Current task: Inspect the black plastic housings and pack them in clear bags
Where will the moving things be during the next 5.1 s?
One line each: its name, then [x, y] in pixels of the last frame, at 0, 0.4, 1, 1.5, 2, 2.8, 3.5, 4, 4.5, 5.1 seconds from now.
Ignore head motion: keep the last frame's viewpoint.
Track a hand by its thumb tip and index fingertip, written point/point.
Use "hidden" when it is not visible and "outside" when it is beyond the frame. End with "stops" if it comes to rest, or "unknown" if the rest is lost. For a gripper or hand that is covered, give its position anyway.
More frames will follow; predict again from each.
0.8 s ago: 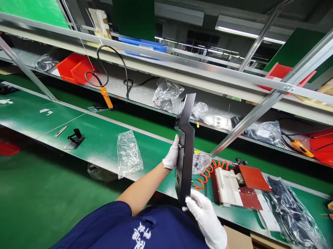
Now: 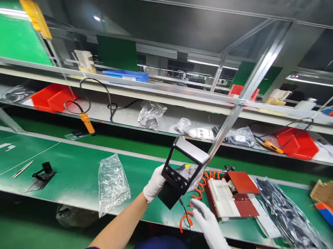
black plastic housing: [178, 176] [197, 188] [223, 202] [227, 202] [207, 196] [201, 196] [153, 195] [138, 193] [138, 206] [131, 201]
clear plastic bag: [113, 183] [113, 183] [113, 183] [113, 183] [113, 183] [113, 183] [113, 183] [105, 173] [111, 176] [113, 171]
left hand: [173, 171]/[166, 176] [179, 187]/[169, 183] [190, 193]/[187, 178] [185, 185]/[183, 186] [174, 163]/[168, 172] [148, 163]/[154, 171] [113, 175]/[117, 165] [114, 176]/[117, 174] [124, 191]/[121, 192] [120, 187]/[121, 190]
right hand: [193, 208]/[190, 201] [253, 206]/[241, 194] [264, 209]/[264, 212] [262, 208]/[256, 205] [257, 216]/[255, 218] [248, 222]/[240, 207] [185, 206]/[185, 203] [155, 202]/[160, 207] [152, 216]/[159, 217] [147, 205]/[154, 208]

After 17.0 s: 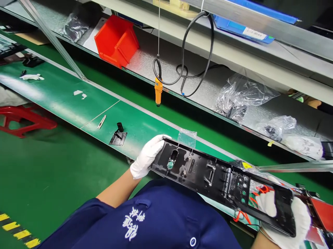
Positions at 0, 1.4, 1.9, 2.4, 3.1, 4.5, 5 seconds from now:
black plastic housing: [219, 181] [216, 177] [213, 176] [204, 173] [188, 151] [225, 165] [229, 164]
left hand: [167, 141]/[169, 139] [172, 146]/[171, 143] [166, 141]/[166, 137] [158, 135]/[159, 133] [171, 125]/[184, 127] [213, 147]/[227, 144] [218, 141]/[232, 139]

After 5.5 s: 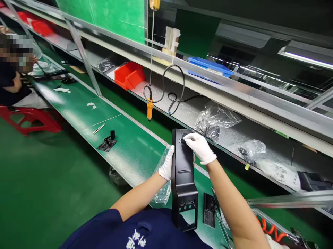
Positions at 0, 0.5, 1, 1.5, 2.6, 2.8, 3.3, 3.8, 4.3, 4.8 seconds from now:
black plastic housing: [184, 176] [181, 177] [182, 178] [182, 178] [173, 179] [171, 179] [161, 170] [223, 218] outside outside
small black slider button: [183, 140] [177, 140] [182, 142] [183, 143] [170, 145] [169, 146] [154, 136] [222, 178] outside outside
right hand: [186, 140]/[182, 140] [176, 138]/[180, 136] [184, 136]/[180, 133] [185, 138]/[184, 133] [170, 139]/[168, 132] [169, 139]/[167, 133] [180, 192]/[179, 174] outside outside outside

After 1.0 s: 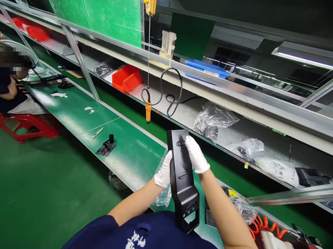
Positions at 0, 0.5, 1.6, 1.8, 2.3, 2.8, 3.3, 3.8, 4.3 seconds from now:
black plastic housing: [183, 178] [183, 179] [174, 180] [172, 180] [162, 171] [225, 217] outside outside outside
small black slider button: [182, 143] [183, 144] [170, 146] [168, 147] [153, 138] [222, 177] outside outside outside
left hand: [171, 151]/[182, 151] [174, 154]/[182, 151] [161, 162]/[171, 158] [165, 163]/[173, 161] [139, 147]/[169, 147] [196, 183]/[199, 182] outside outside outside
right hand: [183, 137]/[180, 135] [184, 139]/[183, 134] [169, 140]/[167, 134] [168, 140]/[167, 135] [182, 193]/[180, 175] outside outside outside outside

